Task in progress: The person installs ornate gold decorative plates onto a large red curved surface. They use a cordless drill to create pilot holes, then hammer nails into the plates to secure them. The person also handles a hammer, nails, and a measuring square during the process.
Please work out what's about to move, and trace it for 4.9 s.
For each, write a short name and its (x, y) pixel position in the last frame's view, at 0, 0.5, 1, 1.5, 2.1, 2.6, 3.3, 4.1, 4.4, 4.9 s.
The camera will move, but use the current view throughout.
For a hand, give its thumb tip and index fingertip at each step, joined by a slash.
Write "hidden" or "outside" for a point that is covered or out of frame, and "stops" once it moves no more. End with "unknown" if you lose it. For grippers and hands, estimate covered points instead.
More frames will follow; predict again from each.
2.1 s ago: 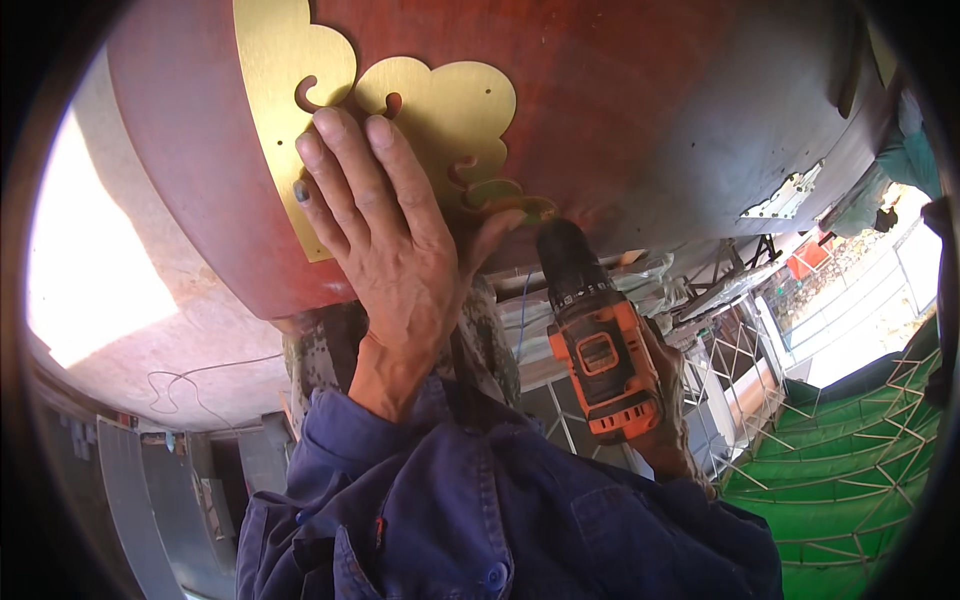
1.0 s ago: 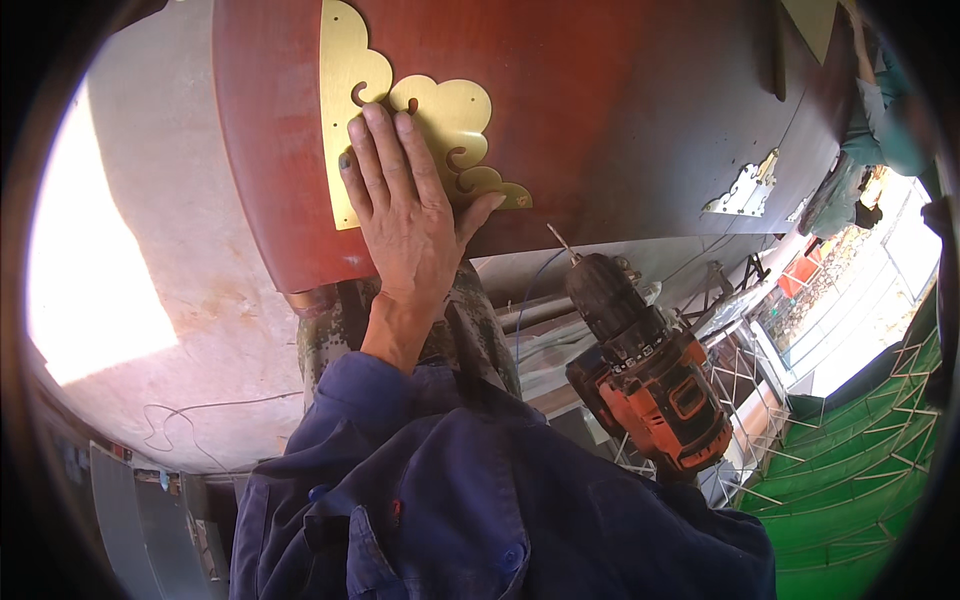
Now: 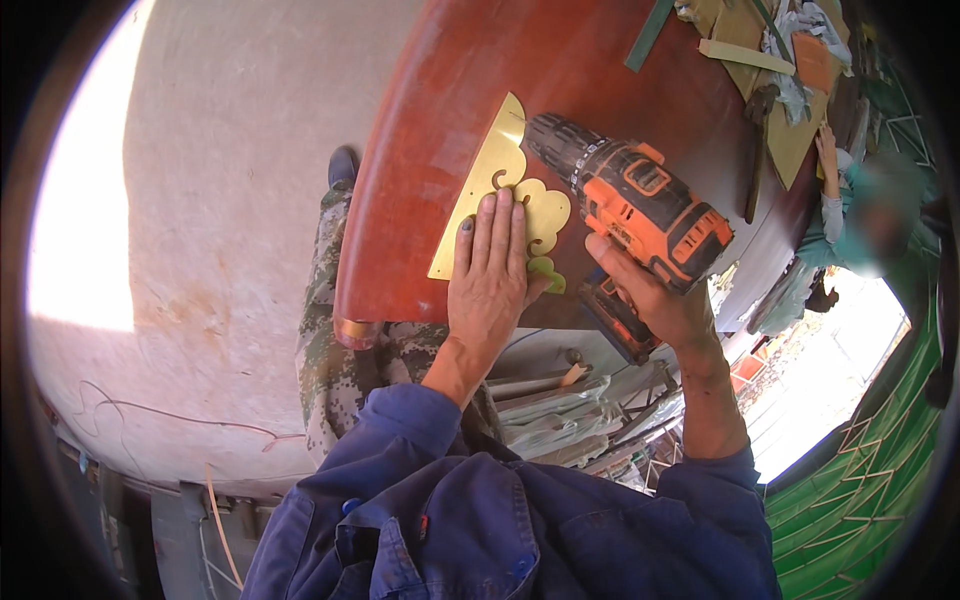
orange and black cordless drill: (636, 202) (635, 178) (656, 192) (655, 183) (649, 181) (636, 176) (609, 162) (781, 332) (839, 275) (800, 170)
left hand: (545, 282)/(513, 204) (549, 283)/(519, 206) (551, 284)/(528, 214) (550, 285)/(528, 215) (542, 275)/(533, 218) (551, 288)/(533, 219) (548, 281)/(534, 218) (541, 286)/(505, 214) (537, 281)/(499, 202) (511, 284)/(473, 202)
right hand: (597, 259)/(598, 226) (629, 253)/(647, 209) (666, 282)/(675, 227) (670, 280)/(673, 220) (662, 277)/(669, 227) (653, 266)/(662, 227) (635, 253)/(640, 210) (747, 375)/(760, 307) (785, 292)/(790, 286) (766, 152)/(779, 149)

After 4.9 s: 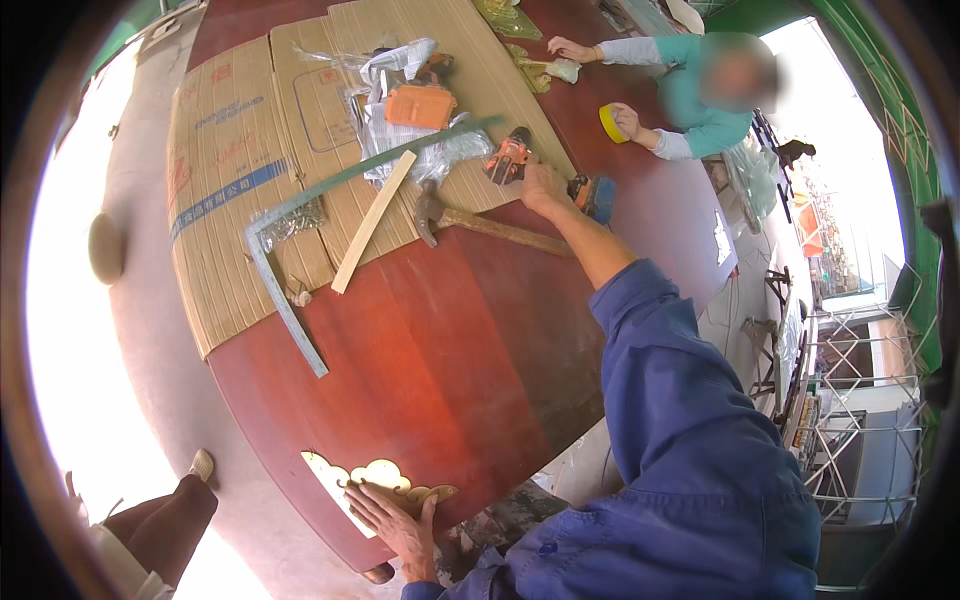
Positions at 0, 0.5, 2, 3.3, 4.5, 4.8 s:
claw hammer with wooden handle: (477, 225) (477, 225) (477, 225) (477, 225) (353, 448) (338, 438)
right hand: (528, 185)/(536, 162) (527, 188)/(531, 168) (220, 272)/(231, 260) (313, 455)/(320, 452) (391, 460)/(397, 441) (379, 450)/(392, 435)

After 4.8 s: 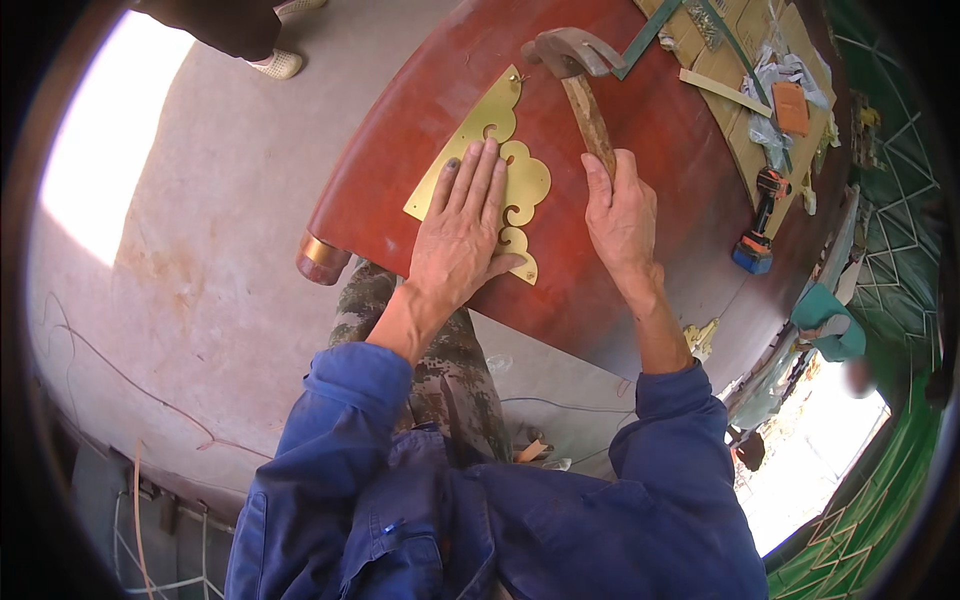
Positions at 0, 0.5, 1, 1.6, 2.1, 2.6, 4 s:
claw hammer with wooden handle: (585, 108) (575, 128) (564, 126) (618, 172) (679, 302) (702, 293) (694, 291)
green metal measuring square: (665, 12) (665, 12) (665, 12) (665, 12) outside (715, 51) (715, 51)
clear plastic bag of nails: (705, 24) (705, 24) (705, 24) (705, 24) (705, 24) (705, 24) (663, 0)
right hand: (583, 165)/(604, 174) (578, 174)/(599, 185) (562, 171)/(588, 185) (588, 220)/(605, 229) (619, 336)/(614, 350) (646, 325)/(635, 342) (633, 326)/(622, 341)

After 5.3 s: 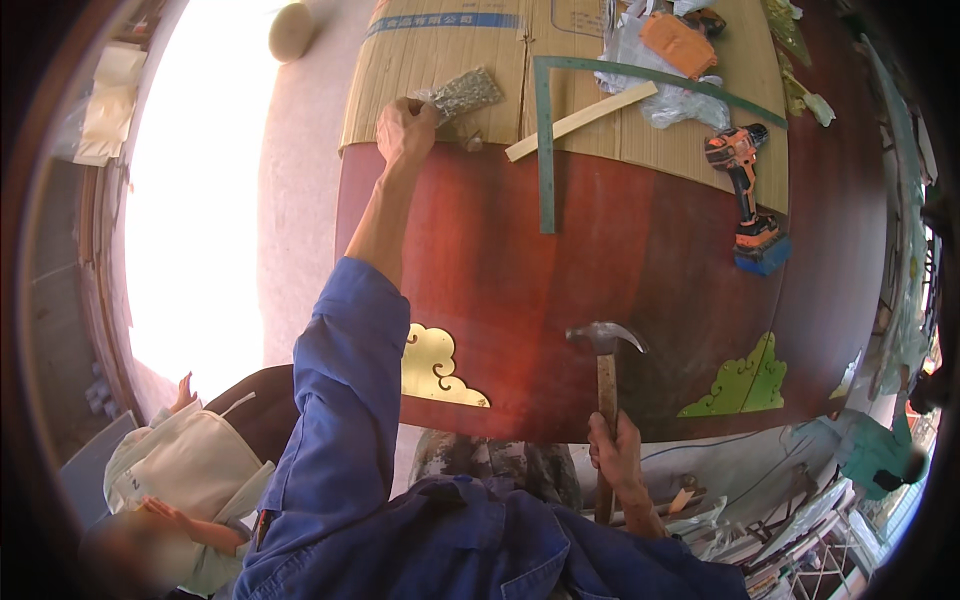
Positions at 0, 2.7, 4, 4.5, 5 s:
claw hammer with wooden handle: (606, 381) (551, 465) (563, 468) (558, 460) (534, 416)
small dome-headed nail: hidden (505, 499) (494, 379) stops
left hand: (430, 104)/(421, 107) (497, 495)/(507, 484) (490, 367)/(487, 358) (495, 374)/(494, 369) (498, 375)/(494, 366)
right hand: (594, 415)/(596, 429) (516, 495)/(522, 489) (536, 490)/(535, 489) (535, 484)/(536, 479) (533, 451)/(547, 437)

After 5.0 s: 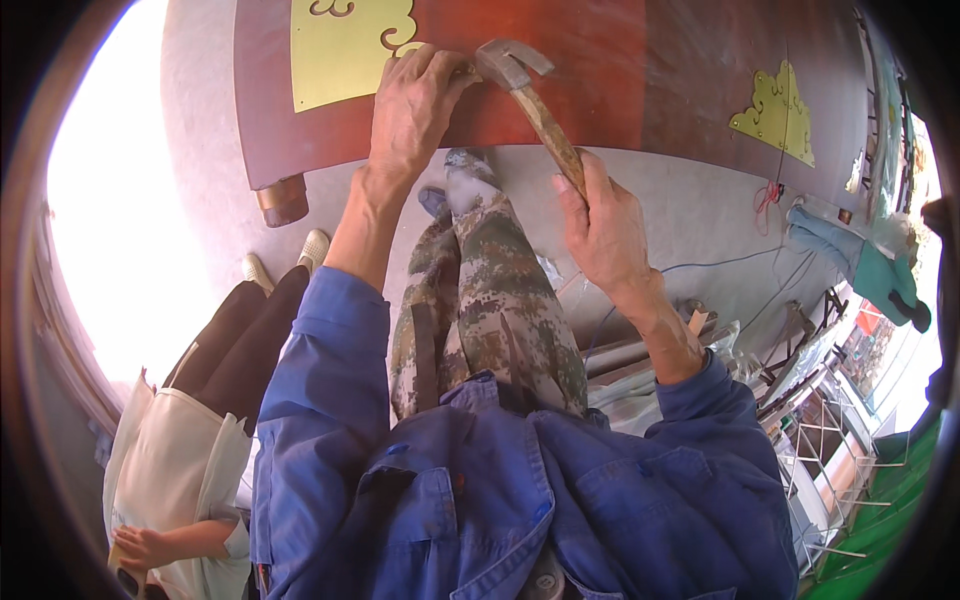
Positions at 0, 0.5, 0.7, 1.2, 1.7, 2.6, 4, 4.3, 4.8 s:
orange and black cordless drill: outside outside outside outside outside outside (613, 49) (483, 90) (468, 70)
claw hammer with wooden handle: (543, 120) (617, 112) (540, 111) (590, 132) (558, 93) outside outside stops
small dome-headed nail: (471, 69) (447, 74) stops
left hand: (467, 81)/(458, 68) (385, 69)/(379, 64) (379, 72)/(372, 66) (374, 74)/(367, 68) (369, 75)/(362, 69) (337, 28)/(339, 25) (378, 10)/(475, 32) (391, 29)/(458, 31) (376, 40)/(408, 64)
right hand: (557, 182)/(572, 160) (576, 196)/(571, 183) (564, 179)/(564, 174) (560, 186)/(567, 187) (561, 173)/(576, 187) outside (574, 80)/(576, 43) (442, 132)/(459, 106) (445, 116)/(459, 89)

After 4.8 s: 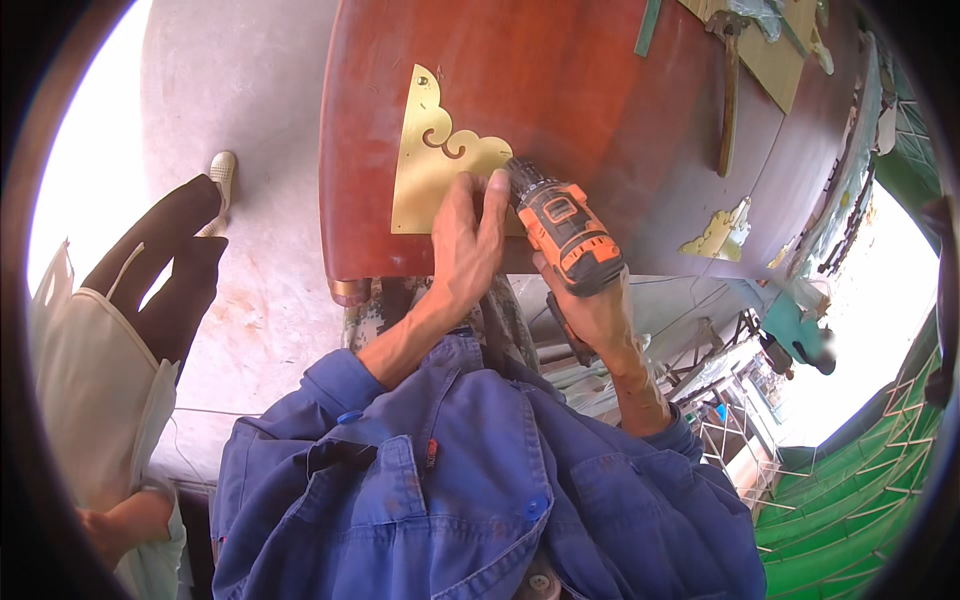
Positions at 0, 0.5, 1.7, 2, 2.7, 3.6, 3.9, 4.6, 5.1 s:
orange and black cordless drill: (564, 228) (549, 224) (541, 243) (540, 240) (539, 238) (551, 301) (510, 299) (508, 289) (507, 305)
left hand: (516, 182)/(515, 188) (631, 260)/(630, 233) (639, 260)/(623, 231) (636, 256)/(620, 229) (630, 255)/(617, 225) (639, 343)/(637, 305) (600, 340)/(595, 311) (591, 332)/(590, 306) (564, 320)/(557, 303)
right hand: (544, 259)/(551, 234) (556, 278)/(562, 248) (547, 288)/(563, 254) (546, 284)/(562, 249) (552, 271)/(562, 246) (550, 335)/(555, 305) (535, 345)/(537, 312) (532, 343)/(535, 302) (510, 334)/(527, 314)

